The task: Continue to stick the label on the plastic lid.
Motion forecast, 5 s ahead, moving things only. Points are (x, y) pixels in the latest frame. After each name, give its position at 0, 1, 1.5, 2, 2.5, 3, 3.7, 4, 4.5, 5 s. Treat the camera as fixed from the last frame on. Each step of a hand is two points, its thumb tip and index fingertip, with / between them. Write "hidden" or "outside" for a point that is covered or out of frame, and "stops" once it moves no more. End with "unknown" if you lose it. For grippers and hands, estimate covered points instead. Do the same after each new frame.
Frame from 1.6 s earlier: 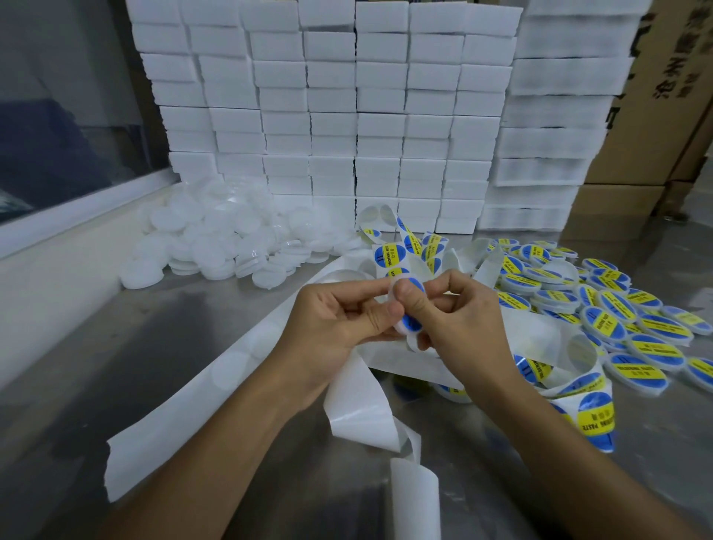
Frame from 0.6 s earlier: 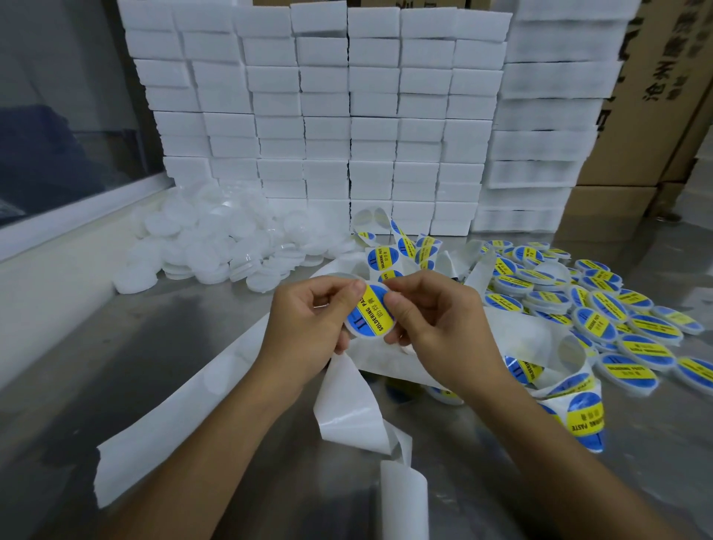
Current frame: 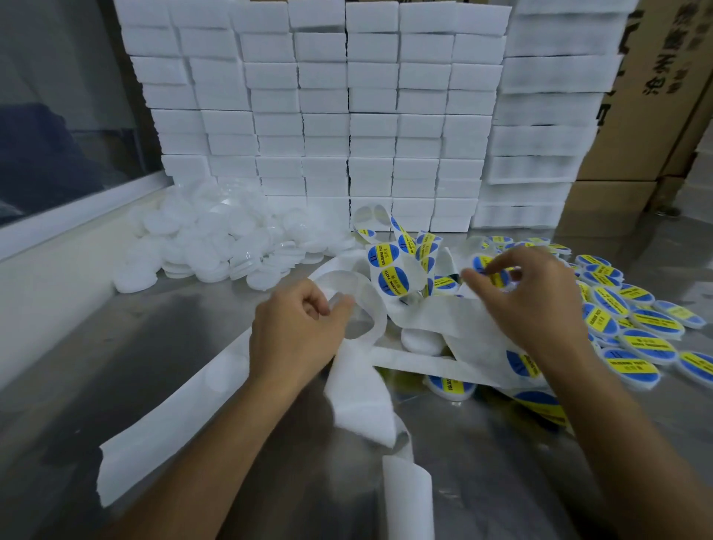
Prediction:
round plastic lid with blue and yellow label: (492, 271) (509, 296) stops
long white label backing strip: (354, 362) (367, 335) (372, 337) (364, 342) (373, 348) (367, 333) (370, 341) stops
round blue and yellow sticker: hidden hidden (358, 284) (364, 280) (365, 291) (401, 280) (406, 269) (394, 274) (392, 269) (396, 265)
left hand: (349, 292)/(325, 317) (343, 324)/(345, 296) (356, 295)/(363, 286) (359, 296)/(363, 300) (362, 304)/(355, 332) (347, 309)/(332, 332) (264, 293)/(263, 279) (277, 290)/(263, 288) (282, 286)/(263, 286) (319, 287)/(287, 266)
right hand: (465, 271)/(485, 274) (382, 329)/(371, 315) (379, 321)/(358, 293) (378, 307)/(373, 299) (377, 308)/(384, 317) (421, 287)/(418, 302) (423, 272)/(421, 268) (415, 278)/(414, 267) (412, 283)/(410, 267) (396, 291)/(391, 288)

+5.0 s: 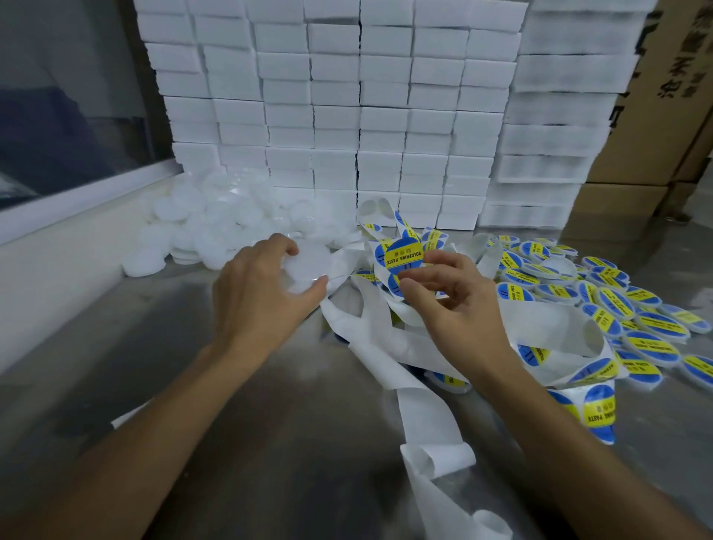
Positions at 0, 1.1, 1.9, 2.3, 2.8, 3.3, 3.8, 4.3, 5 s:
round blue and yellow sticker: (403, 256) (409, 266) (408, 272) (429, 269) (393, 273) (376, 277) (372, 282) (401, 264) (365, 292)
round translucent plastic lid: (305, 265) (351, 278) (346, 282) (348, 285) (348, 289) (363, 307) (366, 306) (342, 279) (363, 296)
left hand: (325, 276)/(295, 254) (334, 290)/(333, 278) (327, 293)/(326, 283) (329, 295)/(327, 285) (330, 297)/(327, 278) (357, 292)/(355, 287) (358, 292)/(358, 290) (322, 289)/(322, 259) (346, 297)/(343, 283)
right hand: (402, 282)/(397, 279) (428, 264)/(440, 240) (430, 273)/(425, 257) (428, 280)/(423, 281) (411, 273)/(412, 265) (399, 277)/(398, 275) (393, 281)/(394, 281) (418, 271)/(418, 269) (384, 295)/(383, 296)

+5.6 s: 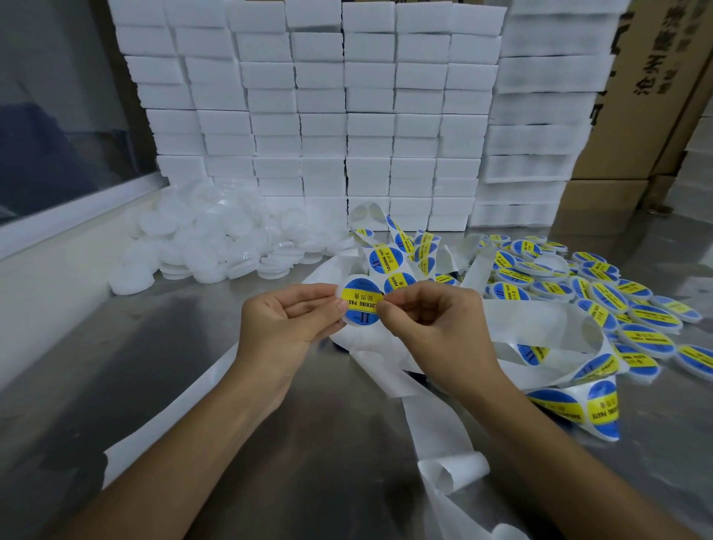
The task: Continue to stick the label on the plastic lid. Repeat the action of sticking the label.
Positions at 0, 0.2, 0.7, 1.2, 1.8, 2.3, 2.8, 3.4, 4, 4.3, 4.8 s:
round blue and yellow sticker: (362, 302) (359, 303) (369, 298) (369, 298) (375, 300) (381, 305) (388, 319) (378, 305) (364, 301) (375, 303) (475, 246)
round translucent plastic lid: (360, 302) (358, 303) (367, 299) (368, 299) (375, 301) (381, 306) (388, 320) (378, 306) (364, 302) (375, 304) (475, 247)
left hand: (346, 304)/(337, 290) (345, 306)/(337, 290) (353, 307)/(347, 290) (350, 309)/(346, 292) (359, 312)/(374, 282) (362, 315)/(379, 290) (368, 327)/(385, 303) (355, 301)/(362, 307) (343, 291)/(353, 294) (350, 291)/(363, 306) (384, 353)/(380, 335)
right hand: (379, 306)/(379, 308) (372, 308)/(369, 309) (382, 297)/(380, 300) (386, 297)/(404, 305) (394, 289)/(389, 295) (394, 282)/(395, 303) (390, 281)/(420, 317) (393, 284)/(388, 292) (352, 331)/(367, 272) (358, 322)/(370, 286) (455, 245)/(467, 241)

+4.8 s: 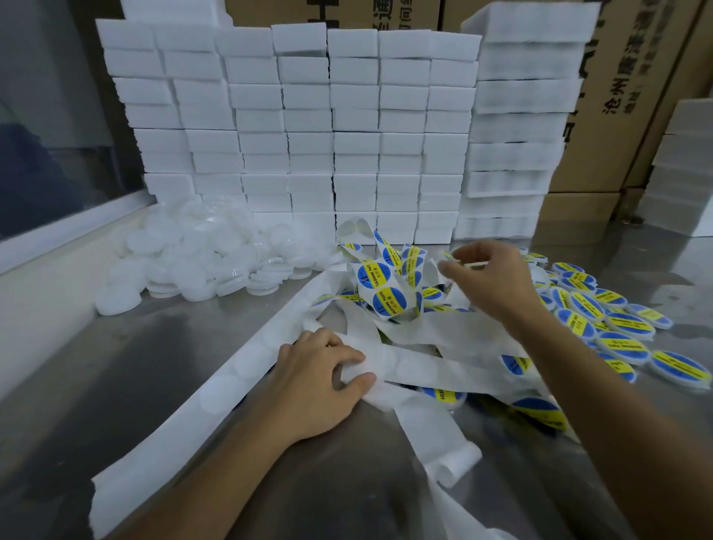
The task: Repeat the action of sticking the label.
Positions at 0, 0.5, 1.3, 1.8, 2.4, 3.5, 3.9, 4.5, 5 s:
long white label backing strip: (365, 354) (360, 351) (355, 358) (345, 347) (333, 362) (332, 350) (346, 359) stops
round blue and yellow sticker: hidden hidden (313, 301) (321, 296) (332, 305) (378, 289) (382, 284) (359, 272) (356, 277)
left hand: (374, 368)/(370, 350) (359, 349)/(361, 362) (350, 345)/(357, 322) (328, 322)/(335, 307) (327, 319)/(321, 350) (319, 330)/(316, 355) (242, 290)/(250, 294) (220, 284)/(219, 292) (263, 279)/(263, 284)
right hand: (440, 260)/(451, 256) (481, 274)/(485, 273) (361, 318)/(355, 311) (352, 320)/(340, 302) (338, 323)/(335, 322) (398, 291)/(395, 299) (391, 285)/(386, 284) (380, 288)/(378, 276) (374, 289)/(373, 286)

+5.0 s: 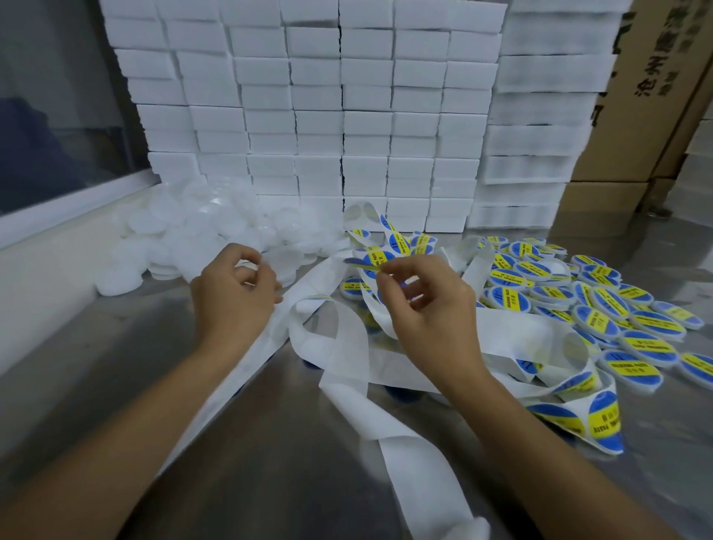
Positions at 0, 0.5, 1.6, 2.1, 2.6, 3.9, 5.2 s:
round blue and yellow sticker: (361, 263) (372, 245) (361, 251) (336, 279) (334, 281) (340, 287) (353, 300)
round translucent plastic lid: (278, 267) (337, 280) (325, 275) (331, 278) (330, 281) (337, 287) (352, 300)
left hand: (264, 263)/(264, 267) (333, 292)/(326, 279) (314, 291)/(315, 280) (319, 296)/(321, 281) (320, 294)/(319, 283) (329, 299)/(331, 287) (336, 295)/(344, 292)
right hand: (381, 277)/(379, 273) (356, 281)/(382, 254) (375, 264)/(378, 265) (358, 278)/(356, 280) (353, 281)/(350, 285) (358, 281)/(384, 264) (375, 270)/(356, 269)

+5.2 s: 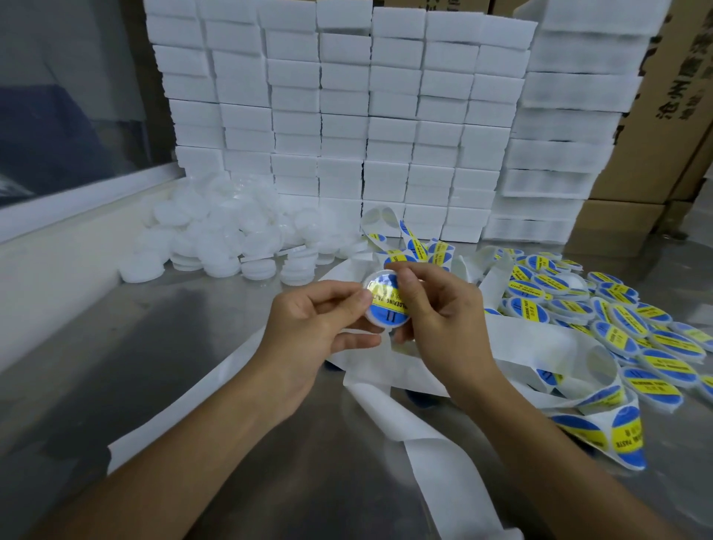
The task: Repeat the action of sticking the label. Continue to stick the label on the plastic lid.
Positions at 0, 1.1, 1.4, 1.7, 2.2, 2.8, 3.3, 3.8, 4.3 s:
long white label backing strip: (369, 362) (369, 362) (369, 362) (369, 362) (369, 362) (385, 354) (388, 349) (367, 336) (360, 329)
round blue and yellow sticker: (387, 298) (392, 303) (377, 291) (381, 291) (490, 276) (517, 307) stops
round translucent plastic lid: (385, 298) (390, 304) (375, 291) (380, 292) (488, 277) (517, 310) stops
left hand: (366, 293)/(372, 291) (369, 308)/(372, 284) (349, 303)/(355, 277) (352, 303)/(356, 276) (357, 318)/(361, 322) (367, 355)/(360, 336) (367, 360)/(367, 353) (375, 333)/(374, 337) (350, 338)/(376, 295)
right hand: (403, 271)/(384, 270) (392, 274)/(394, 282) (364, 308)/(381, 267) (370, 297)/(382, 260) (464, 272)/(484, 268) (385, 311)/(393, 291) (384, 341)/(397, 303) (373, 324)/(367, 297) (368, 311)/(368, 292)

